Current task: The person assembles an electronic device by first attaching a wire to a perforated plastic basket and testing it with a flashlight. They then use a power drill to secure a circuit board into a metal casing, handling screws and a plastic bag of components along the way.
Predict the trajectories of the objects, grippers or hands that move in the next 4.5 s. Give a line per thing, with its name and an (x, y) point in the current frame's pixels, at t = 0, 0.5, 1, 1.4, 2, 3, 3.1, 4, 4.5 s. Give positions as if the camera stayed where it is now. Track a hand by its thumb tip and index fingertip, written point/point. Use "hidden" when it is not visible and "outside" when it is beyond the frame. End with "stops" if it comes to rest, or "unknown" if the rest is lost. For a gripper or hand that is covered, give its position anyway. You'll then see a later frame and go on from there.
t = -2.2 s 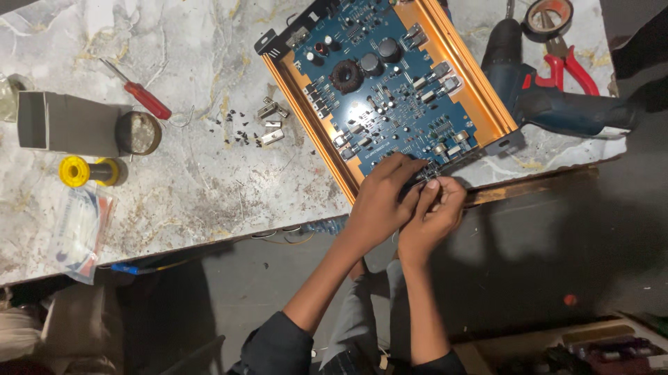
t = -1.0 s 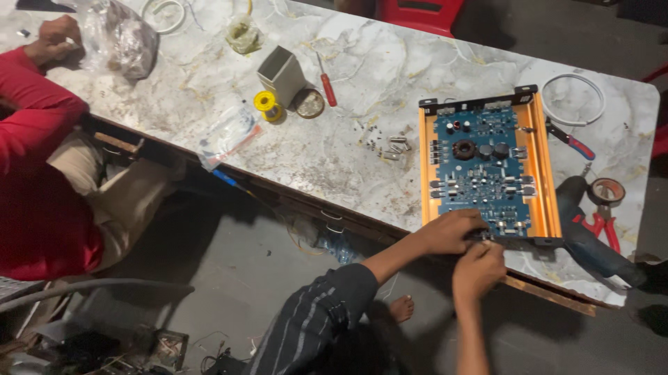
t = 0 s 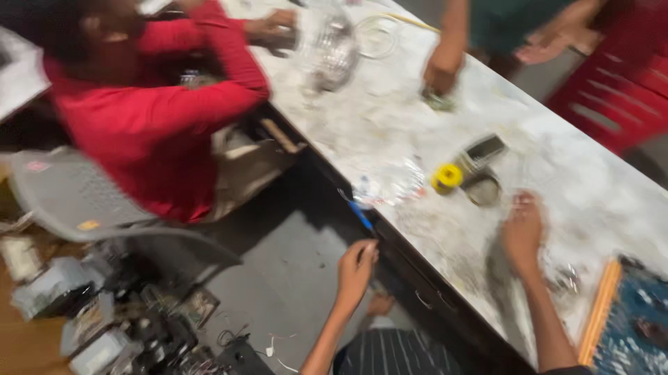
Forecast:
red-handled screwdriver: (492, 213) (474, 245) (482, 233) (483, 247) (487, 257) stops
left hand: (370, 248)/(374, 246) (473, 249)/(479, 243) (462, 242)/(480, 231) (455, 261)/(479, 244) outside outside outside outside outside
right hand: (512, 206)/(520, 197) (485, 311)/(505, 294) outside outside outside outside outside outside outside

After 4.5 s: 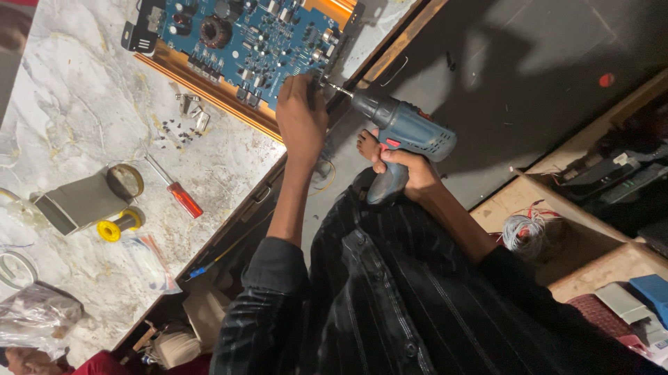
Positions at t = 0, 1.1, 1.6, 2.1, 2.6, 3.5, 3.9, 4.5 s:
blue-grey cordless drill: (403, 131) (401, 130) (401, 131) (399, 130) (399, 128) (406, 127) (463, 14) outside
left hand: (317, 93)/(310, 79) (316, 91)/(309, 80) (317, 93)/(308, 82) (317, 93)/(309, 83) (314, 92)/(310, 83) (316, 93)/(312, 74) (323, 88)/(317, 65) (301, 91)/(272, 82)
right hand: (386, 153)/(376, 133) (382, 155)/(371, 134) (383, 155)/(372, 134) (381, 154)/(370, 133) (380, 151)/(369, 130) (390, 149)/(381, 133) (455, 45)/outside outside

